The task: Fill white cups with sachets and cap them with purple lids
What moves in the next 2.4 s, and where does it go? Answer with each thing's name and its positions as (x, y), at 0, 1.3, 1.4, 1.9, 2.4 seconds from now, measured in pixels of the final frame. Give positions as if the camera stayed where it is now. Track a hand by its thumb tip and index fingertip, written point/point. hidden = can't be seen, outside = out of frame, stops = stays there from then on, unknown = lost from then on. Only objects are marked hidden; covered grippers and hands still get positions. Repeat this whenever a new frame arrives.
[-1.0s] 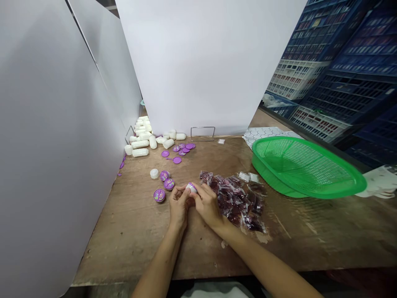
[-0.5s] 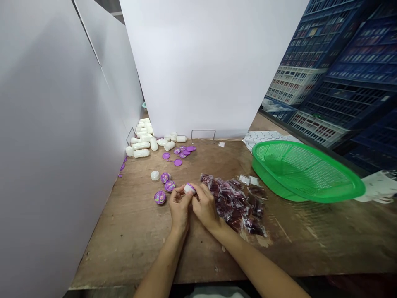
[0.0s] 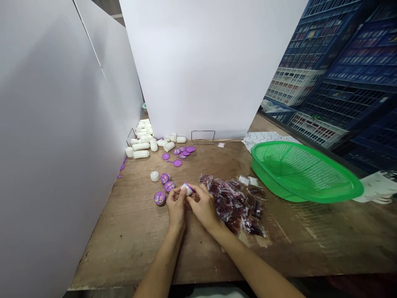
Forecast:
white cup with purple lid: (187, 190) (166, 195) (168, 197) (181, 192) (181, 192)
bunch of purple lids: (189, 150) (184, 152) (183, 153) (190, 171) (192, 170)
white capsule-shaped cup pair: (169, 147) (169, 147) (169, 147) (168, 145) (189, 153)
left hand: (185, 189)/(183, 189) (167, 200)/(167, 196) (169, 202)/(168, 197) (166, 152)/(166, 146) (186, 158)/(187, 150)
right hand: (190, 194)/(186, 185) (188, 156)/(184, 151) (187, 155)/(184, 151) (193, 177)/(187, 174) (196, 152)/(193, 151)

